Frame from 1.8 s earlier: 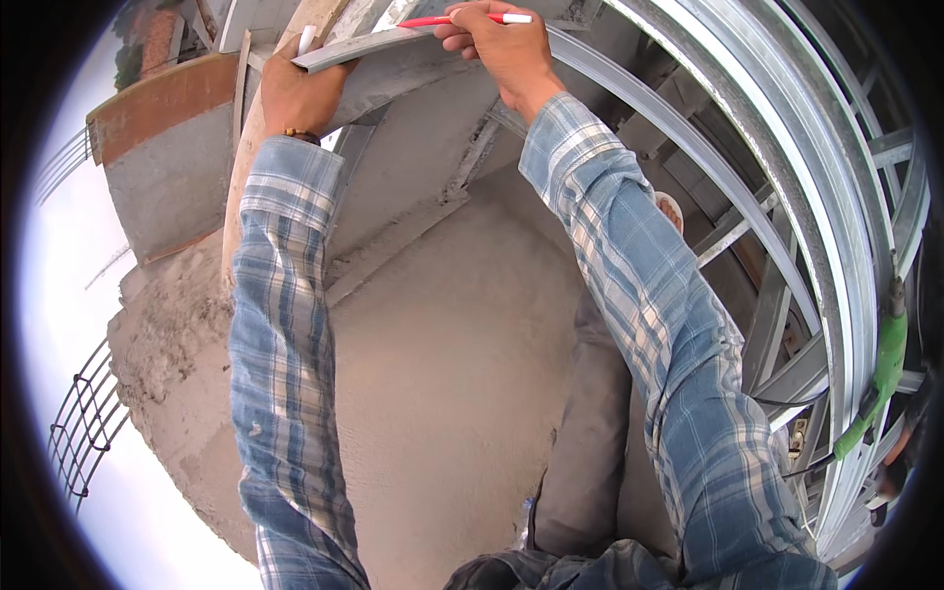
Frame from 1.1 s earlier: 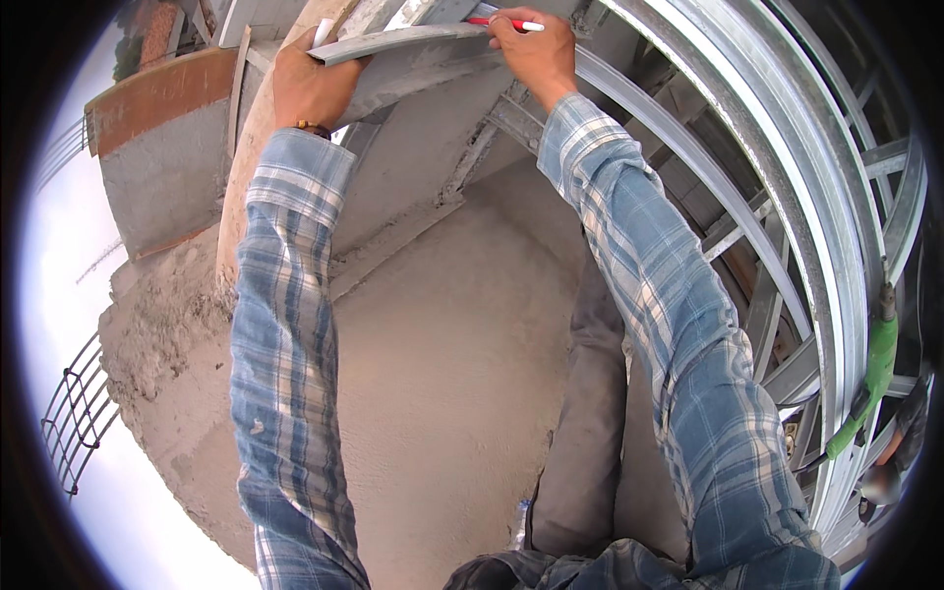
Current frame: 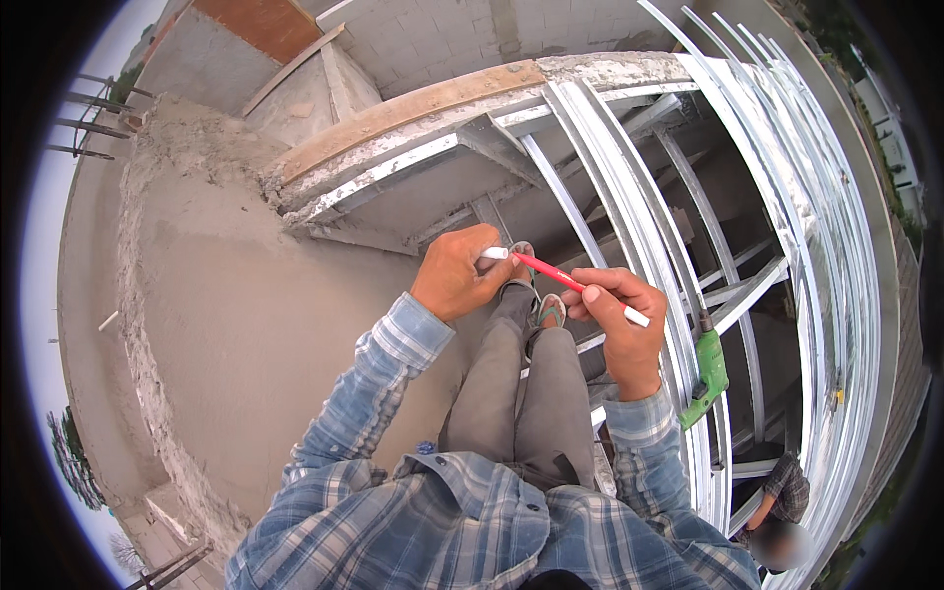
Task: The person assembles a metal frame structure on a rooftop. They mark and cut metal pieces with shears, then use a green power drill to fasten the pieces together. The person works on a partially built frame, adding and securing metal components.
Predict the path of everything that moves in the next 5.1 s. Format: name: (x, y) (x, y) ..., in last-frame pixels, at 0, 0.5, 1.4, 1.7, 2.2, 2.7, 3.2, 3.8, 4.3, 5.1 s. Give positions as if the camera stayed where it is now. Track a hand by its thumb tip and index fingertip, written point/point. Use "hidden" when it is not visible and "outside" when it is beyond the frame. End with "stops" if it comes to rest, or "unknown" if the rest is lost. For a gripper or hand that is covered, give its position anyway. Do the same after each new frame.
red marker pen: (578, 288) (573, 310) (591, 349) (613, 338) (446, 510) hidden hidden (407, 469) stops
white marker cap: (494, 254) (503, 303) (533, 363) (549, 375) hidden hidden hidden hidden hidden hidden
left hand: (513, 261)/(482, 262) (493, 300)/(491, 300) (527, 360)/(523, 359) (551, 398)/(549, 370) (503, 382)/(507, 357) (501, 381)/(507, 356) (498, 381)/(503, 355) (497, 382)/(504, 348) (507, 197)/(495, 153) (537, 159)/(496, 124)
right hand: (590, 287)/(577, 274) (550, 332)/(542, 317) (577, 385)/(569, 370) (580, 369)/(564, 367) (389, 559)/(379, 547) (390, 562)/(391, 545) (383, 553)/(390, 534) (541, 390)/(551, 369) (540, 380)/(541, 377) (539, 377)/(541, 375)

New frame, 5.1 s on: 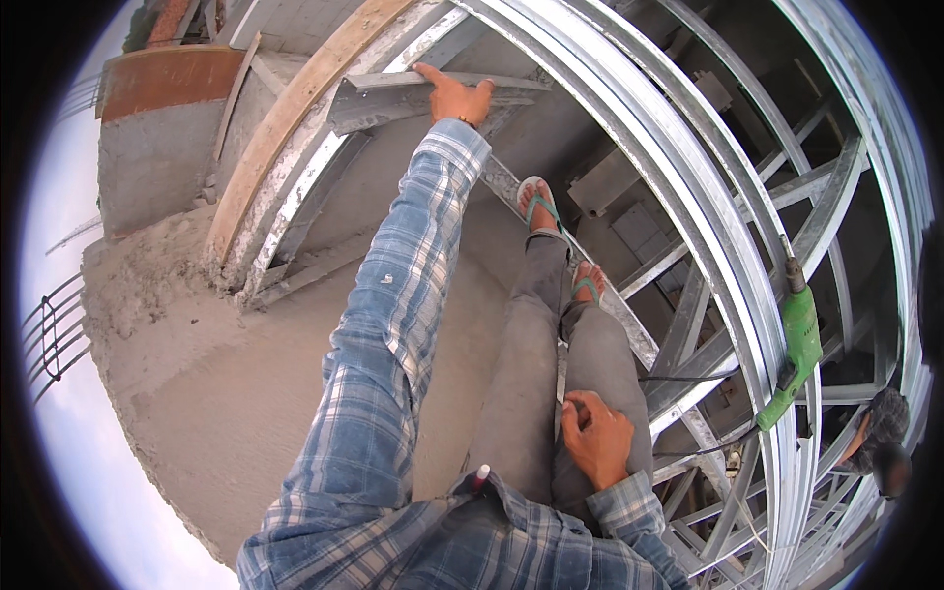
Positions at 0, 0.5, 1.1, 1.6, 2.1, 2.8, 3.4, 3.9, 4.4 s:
red marker pen: (481, 475) (481, 475) hidden hidden hidden (432, 167) (524, 243) (746, 323) (660, 472)
green power drill: (799, 336) (799, 336) (807, 318) (819, 336) (828, 474) (726, 472) (534, 428) (548, 518) (475, 409)
left hand: (488, 85)/(409, 67) (534, 307)/(532, 280) outside outside outside (309, 439)/(350, 409) (455, 503)/(545, 470) (481, 589)/(583, 581) (358, 473)/(423, 438)
right hand: (570, 407)/(573, 400) (811, 391)/(828, 382) (817, 336)/(808, 332) (819, 360)/(816, 345) (808, 515)/(812, 466) (729, 538)/(743, 452) (675, 544)/(627, 480) (788, 516)/(778, 490) (631, 582)/(633, 565)

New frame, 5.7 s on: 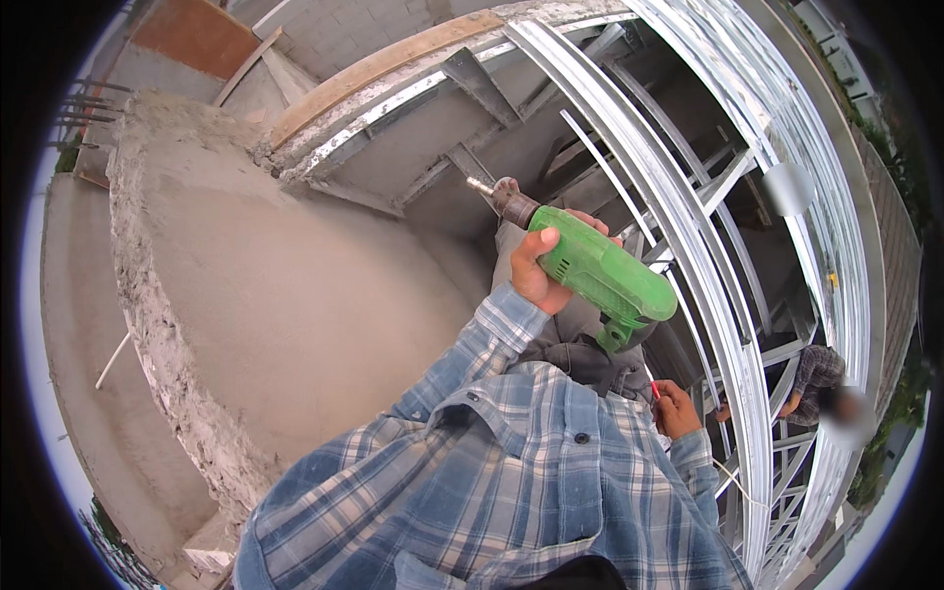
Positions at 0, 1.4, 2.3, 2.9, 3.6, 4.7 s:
green power drill: (597, 273) (600, 279) (599, 201) (639, 217) (655, 275) (497, 260)
left hand: (542, 230)/(589, 220) (555, 244)/(601, 228) (551, 170)/(573, 160) (594, 201)/(605, 212) (530, 273)/(523, 262) (463, 222)/(493, 221)
right hand: (661, 402)/(649, 387) (654, 372)/(666, 352) (645, 248)/(606, 192) (673, 268)/(666, 216) (659, 314)/(677, 268) (763, 299)/(775, 314)

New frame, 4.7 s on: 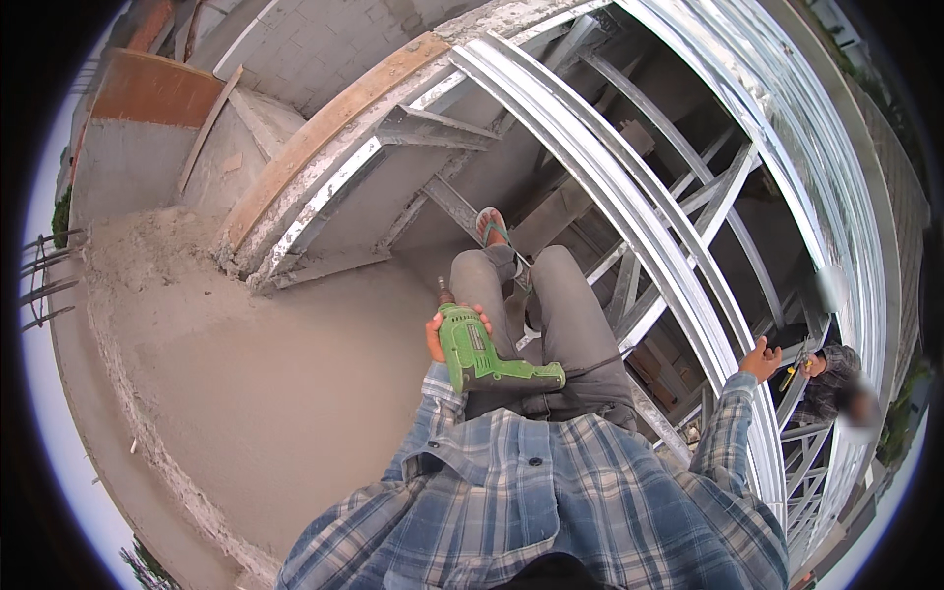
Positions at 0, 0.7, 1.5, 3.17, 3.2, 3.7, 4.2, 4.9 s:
green power drill: (470, 351) (467, 321) (547, 286) (695, 287) (696, 289) (696, 283) stops
yellow-handled tin snips: (792, 369) (786, 376) (796, 371) (723, 300) (723, 301) (719, 297) (751, 336) (656, 332)
left hand: (431, 318)/(463, 309) (436, 295)/(479, 290) (550, 244)/(565, 248) (690, 286)/(700, 252) (690, 287)/(699, 253) (689, 276)/(700, 244) (716, 318)/(719, 279) (644, 262)/(647, 285)
right hand: (765, 335)/(778, 346) (771, 380)/(791, 386) (790, 361)/(801, 359) (705, 306)/(709, 295) (705, 306)/(708, 295) (705, 301)/(709, 294) (745, 339)/(748, 329) (730, 296)/(739, 282)

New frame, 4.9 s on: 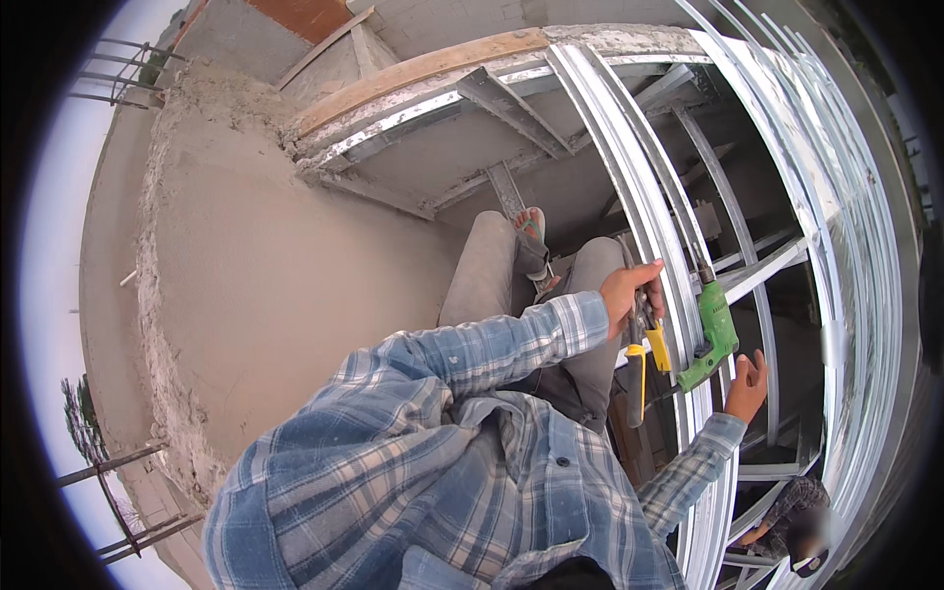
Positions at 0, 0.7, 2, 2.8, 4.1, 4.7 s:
yellow-handled tin snips: (643, 327) (484, 303) (558, 297) (557, 284) (514, 153) (519, 147)
left hand: (657, 263)/(654, 290) (458, 247)/(466, 272) (495, 208)/(470, 167) (478, 97)/(482, 91) (451, 57)/(461, 56) (449, 57)/(463, 58)
right hand: (740, 358)/(755, 352) (719, 334)/(735, 350) (534, 314)/(541, 290) (543, 296)/(546, 283) (518, 163)/(498, 166) (525, 153)/(502, 154)

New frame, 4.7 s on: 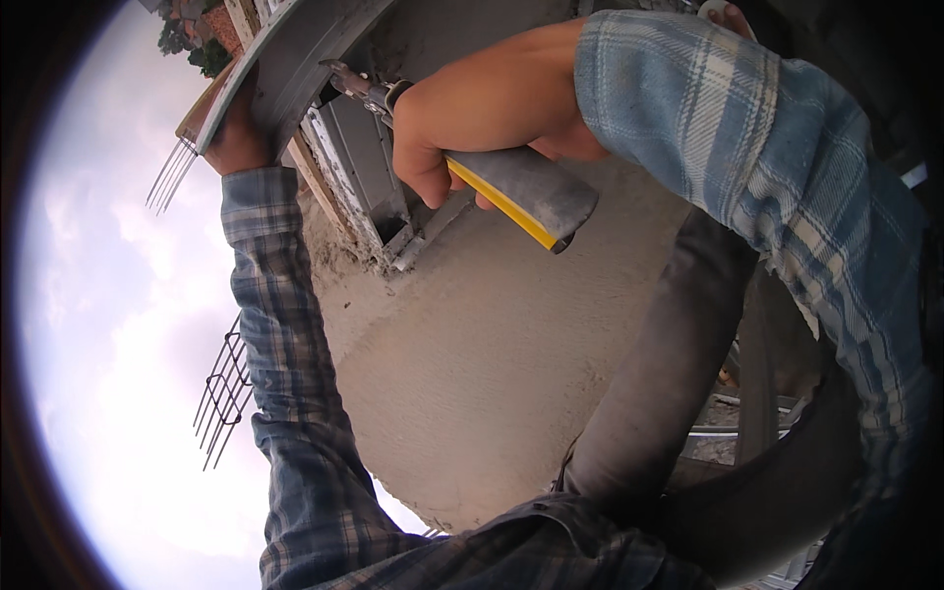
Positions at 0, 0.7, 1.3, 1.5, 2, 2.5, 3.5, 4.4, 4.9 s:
yellow-handled tin snips: (435, 136) (356, 230) (357, 223) (360, 216) (364, 216) (406, 192) (473, 109) (466, 143) (460, 135)
left hand: (247, 92)/(251, 64) (226, 115)/(212, 92) (236, 123)/(222, 98) (238, 117)/(216, 97) (229, 107)/(220, 98) (258, 100)/(254, 84) (422, 61)/(478, 63) (412, 90)/(458, 89) (259, 143)/(240, 142)
right hand: (441, 197)/(438, 202) (367, 269)/(400, 214) (370, 264)/(398, 221) (376, 264)/(402, 226) (381, 267)/(405, 241) (424, 269)/(420, 253) (454, 144)/(495, 141) (527, 245)/(519, 209) (490, 211)/(501, 188)

